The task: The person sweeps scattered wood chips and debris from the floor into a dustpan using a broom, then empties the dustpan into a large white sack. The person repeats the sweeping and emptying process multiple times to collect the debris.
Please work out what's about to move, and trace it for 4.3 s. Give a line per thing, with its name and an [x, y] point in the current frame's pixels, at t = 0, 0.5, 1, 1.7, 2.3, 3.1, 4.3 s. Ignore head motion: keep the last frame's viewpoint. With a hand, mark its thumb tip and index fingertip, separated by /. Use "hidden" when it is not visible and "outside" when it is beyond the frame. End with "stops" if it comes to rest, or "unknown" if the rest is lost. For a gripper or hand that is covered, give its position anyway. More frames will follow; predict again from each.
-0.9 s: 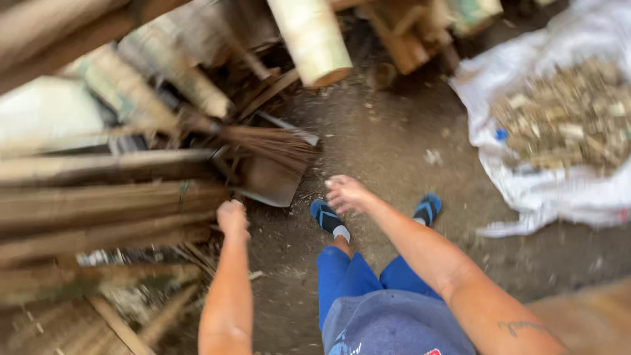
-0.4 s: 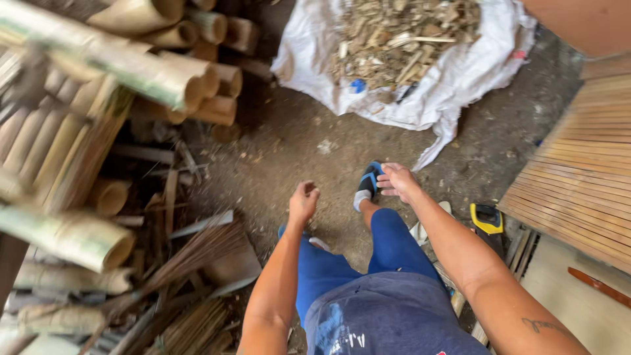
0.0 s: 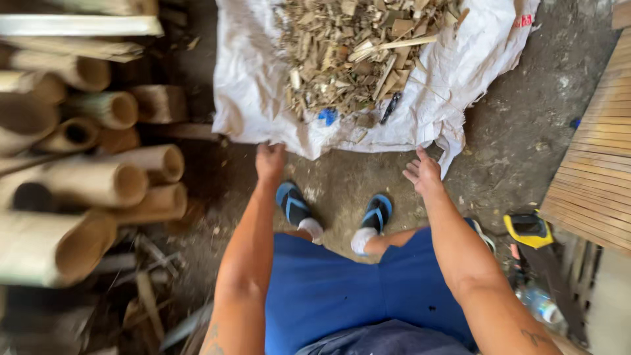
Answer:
white sack with wood chips: [363, 67] [347, 63] [358, 39] [381, 10] [398, 0] [339, 10] [360, 11]
left hand: [282, 144]/[276, 142] [236, 100]/[233, 107] [351, 101]/[342, 77] [318, 73]/[310, 57] [337, 72]/[325, 62] [293, 79]/[287, 71] [329, 28]/[320, 16]
right hand: [420, 146]/[420, 151] [446, 98]/[454, 91] [343, 68]/[349, 72] [475, 26]/[468, 36] outside outside [346, 74]/[338, 38]

